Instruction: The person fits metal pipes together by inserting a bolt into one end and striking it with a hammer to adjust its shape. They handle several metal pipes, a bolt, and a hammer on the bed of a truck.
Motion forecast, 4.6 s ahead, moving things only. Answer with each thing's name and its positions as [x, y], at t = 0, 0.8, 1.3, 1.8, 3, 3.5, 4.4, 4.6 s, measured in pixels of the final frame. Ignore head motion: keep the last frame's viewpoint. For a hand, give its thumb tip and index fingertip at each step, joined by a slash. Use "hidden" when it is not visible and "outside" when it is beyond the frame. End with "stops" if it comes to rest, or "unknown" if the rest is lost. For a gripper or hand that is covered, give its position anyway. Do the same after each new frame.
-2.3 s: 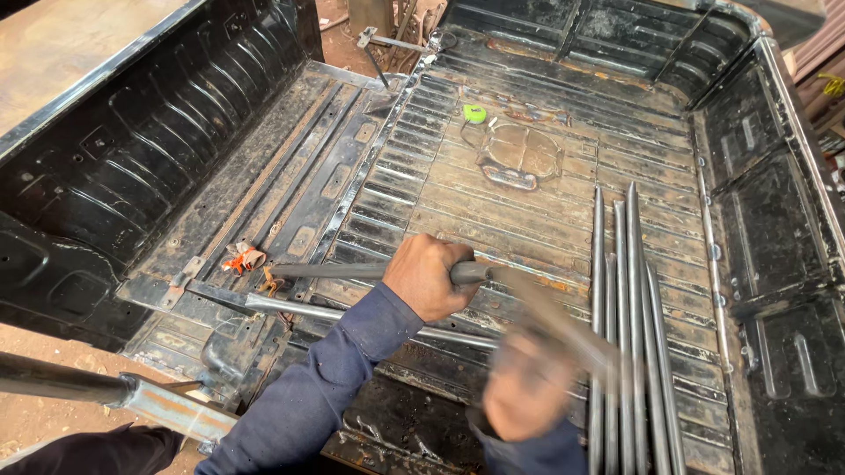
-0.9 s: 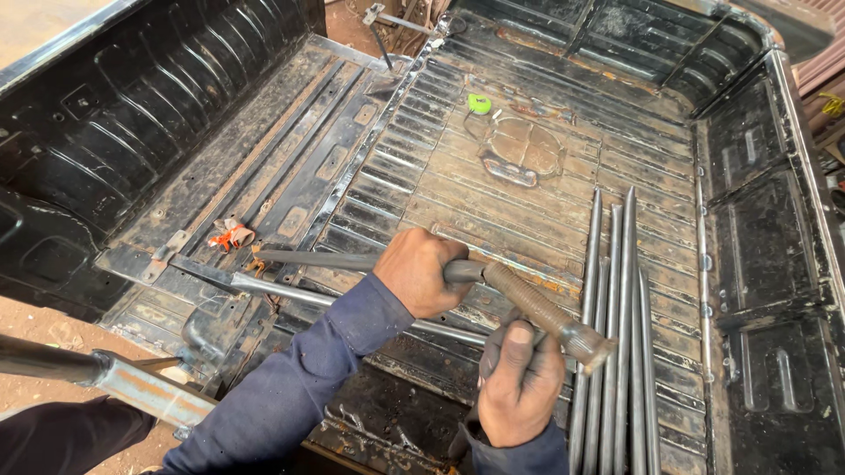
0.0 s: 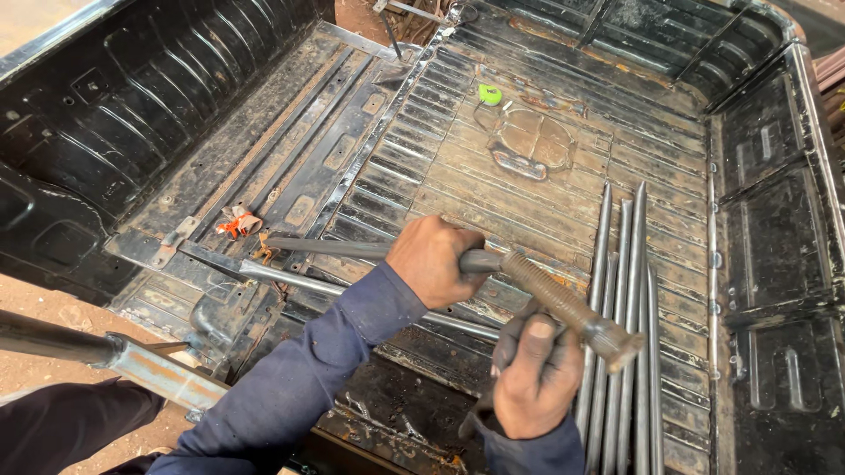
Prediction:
hammer with threaded bolt head: [568, 307] [547, 306] [558, 313] [598, 344] [648, 262] [790, 330] [677, 296] [760, 300]
left hand: [481, 272]/[475, 259] [477, 271]/[472, 257] [470, 274]/[468, 258] [479, 281]/[473, 267] [477, 298]/[474, 284] [480, 298]/[478, 282] [479, 294]/[473, 272] [478, 291]/[467, 280]
right hand: [539, 318]/[520, 311] [538, 327]/[520, 317] [531, 323]/[517, 323] [543, 339]/[536, 324] [678, 283]/[621, 296] [711, 336]/[671, 293] [651, 305]/[625, 301] [729, 323]/[682, 307]

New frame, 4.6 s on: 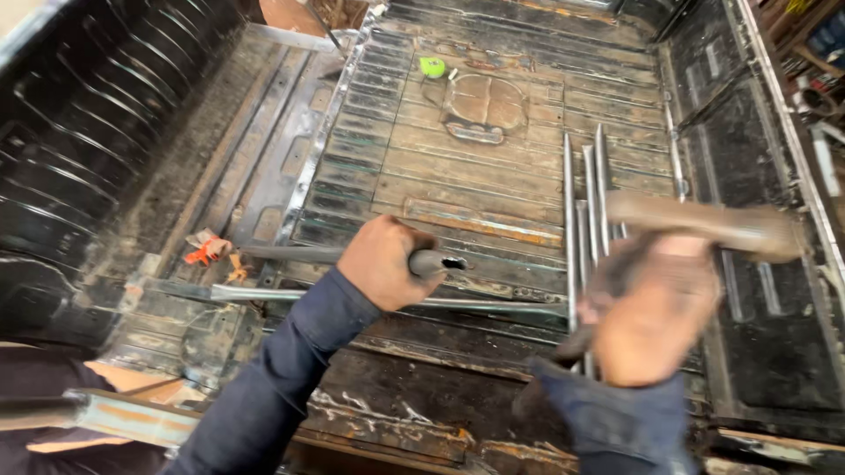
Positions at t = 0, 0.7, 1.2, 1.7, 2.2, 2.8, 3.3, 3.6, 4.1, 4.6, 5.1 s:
dark gray metal pipe with pinched end: [330, 256] [320, 265] [304, 271] [309, 272] [315, 272] [317, 273] [317, 272] [320, 272] [323, 270] [327, 272] [328, 274]
hammer with threaded bolt head: [700, 224] [532, 305] [561, 359] [520, 291] [544, 279] [550, 264] [530, 258] [537, 254] [675, 334] [701, 325] [654, 310]
left hand: [440, 274]/[427, 265] [436, 267]/[422, 253] [424, 269]/[417, 258] [427, 267]/[416, 250] [432, 270]/[420, 256] [428, 270]/[417, 255] [430, 272]/[424, 256] [435, 276]/[426, 263] [440, 279]/[430, 264] [443, 280]/[436, 261] [447, 283]/[439, 269]
right hand: [676, 253]/[630, 248] [509, 315]/[512, 296] [494, 323]/[516, 293] [501, 297]/[490, 285] [530, 295]/[495, 301] [542, 280]/[508, 303] [529, 268]/[492, 293] [539, 267]/[501, 293] [623, 324]/[606, 296] [655, 332]/[638, 280] [601, 312]/[571, 275]

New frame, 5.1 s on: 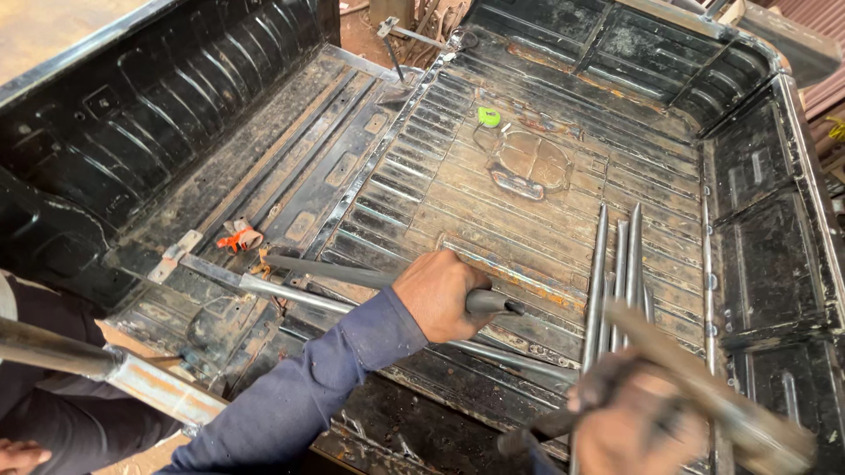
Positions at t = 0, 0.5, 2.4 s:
dark gray metal pipe with pinched end: [379, 280] [358, 259] [490, 295]
hammer with threaded bolt head: [700, 385] [632, 364] [569, 367]
left hand: [489, 315]/[483, 300] [468, 273]/[467, 258] [408, 273]/[398, 254]
right hand: [648, 374]/[618, 334] [597, 362]/[579, 335] [548, 334]/[548, 334]

